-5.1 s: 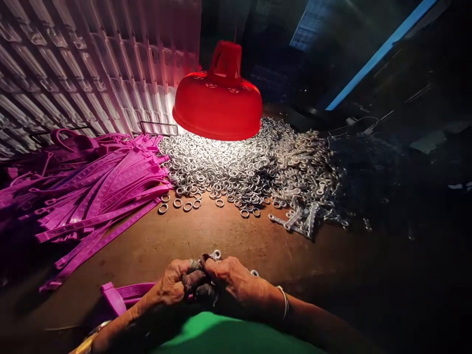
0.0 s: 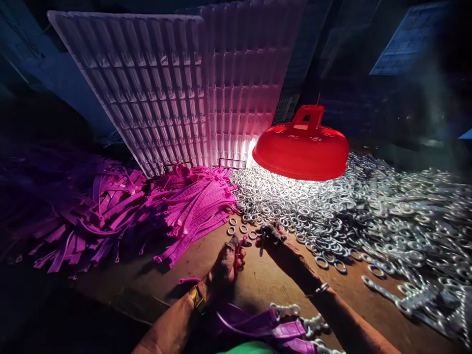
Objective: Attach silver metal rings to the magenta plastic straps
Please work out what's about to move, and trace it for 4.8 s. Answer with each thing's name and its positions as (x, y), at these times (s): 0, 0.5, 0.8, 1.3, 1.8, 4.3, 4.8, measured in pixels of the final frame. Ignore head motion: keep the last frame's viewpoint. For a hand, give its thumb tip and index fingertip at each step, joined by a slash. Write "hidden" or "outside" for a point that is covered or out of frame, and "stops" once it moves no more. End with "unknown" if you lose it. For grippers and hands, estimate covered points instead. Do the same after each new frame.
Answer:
magenta plastic strap: (210, 275) (217, 275) (214, 278) (212, 279) (227, 311) hidden hidden
magenta plastic strap: hidden hidden hidden hidden hidden (212, 245) (218, 264)
silver metal ring: (242, 243) (255, 247) (254, 254) (265, 274) (282, 327) hidden hidden
silver metal ring: hidden hidden hidden hidden hidden (259, 235) (248, 246)
left hand: (240, 237)/(246, 246) (252, 248)/(246, 256) (259, 252)/(252, 260) (266, 268)/(262, 277) (288, 334)/outside (249, 236)/(250, 225) (250, 247)/(247, 250)
right hand: (266, 230)/(259, 231) (257, 250)/(259, 253) (257, 252)/(264, 257) (267, 289)/(260, 273) (278, 345)/(272, 325) (260, 238)/(255, 237) (270, 203)/(266, 200)

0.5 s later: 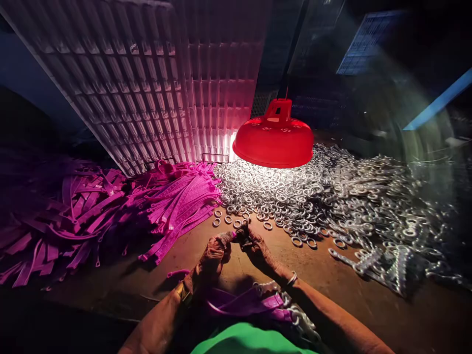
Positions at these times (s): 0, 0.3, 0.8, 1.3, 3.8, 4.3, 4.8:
magenta plastic strap: (203, 264) (201, 267) (198, 267) (212, 294) hidden hidden hidden
magenta plastic strap: hidden hidden hidden hidden (198, 237) (204, 254) (228, 237)
silver metal ring: (237, 234) (237, 240) (247, 256) (260, 299) hidden hidden hidden
silver metal ring: hidden hidden hidden hidden (241, 223) (232, 234) (235, 237)
left hand: (235, 234)/(230, 243) (241, 238)/(235, 246) (247, 250)/(243, 259) (264, 302)/(257, 325) (233, 224)/(234, 214) (234, 235)/(232, 238) (231, 232)/(234, 239)
right hand: (240, 236)/(241, 239) (239, 239)/(246, 242) (249, 269)/(242, 256) (258, 315)/(253, 300) (242, 225)/(238, 225) (251, 193)/(247, 191) (251, 175)/(243, 174)

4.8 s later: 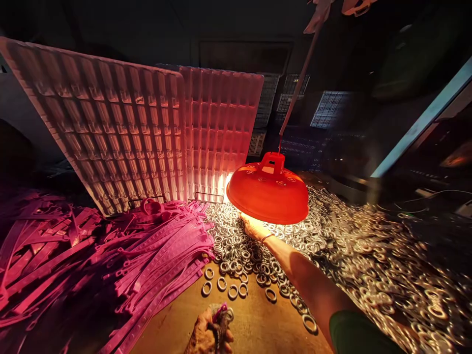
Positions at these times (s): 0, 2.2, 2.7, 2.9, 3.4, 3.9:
magenta plastic strap: (220, 315) outside outside outside outside outside
silver metal ring: (229, 315) (227, 308) (235, 318) (233, 316) outside outside
left hand: (225, 309)/(228, 316) (220, 312)/(226, 313) (239, 318)/(230, 329) (240, 317)/(234, 327) outside outside
right hand: (247, 223)/(239, 222) (240, 307)/(238, 298) unknown

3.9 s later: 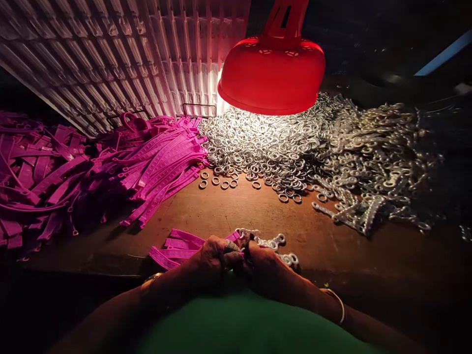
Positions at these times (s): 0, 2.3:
right hand: (241, 267)/(244, 263) (269, 200)/(263, 192)

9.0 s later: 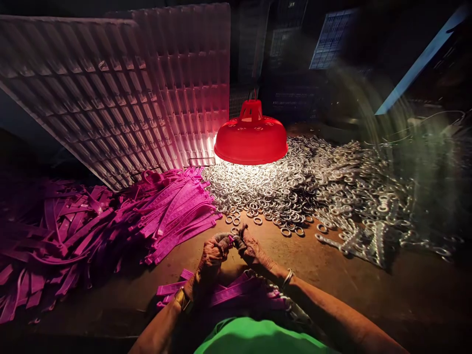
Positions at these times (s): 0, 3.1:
magenta plastic strap: (199, 275) (205, 291)
silver metal ring: (237, 239) (247, 304)
left hand: (233, 237)/(234, 241) (245, 303)/(246, 329)

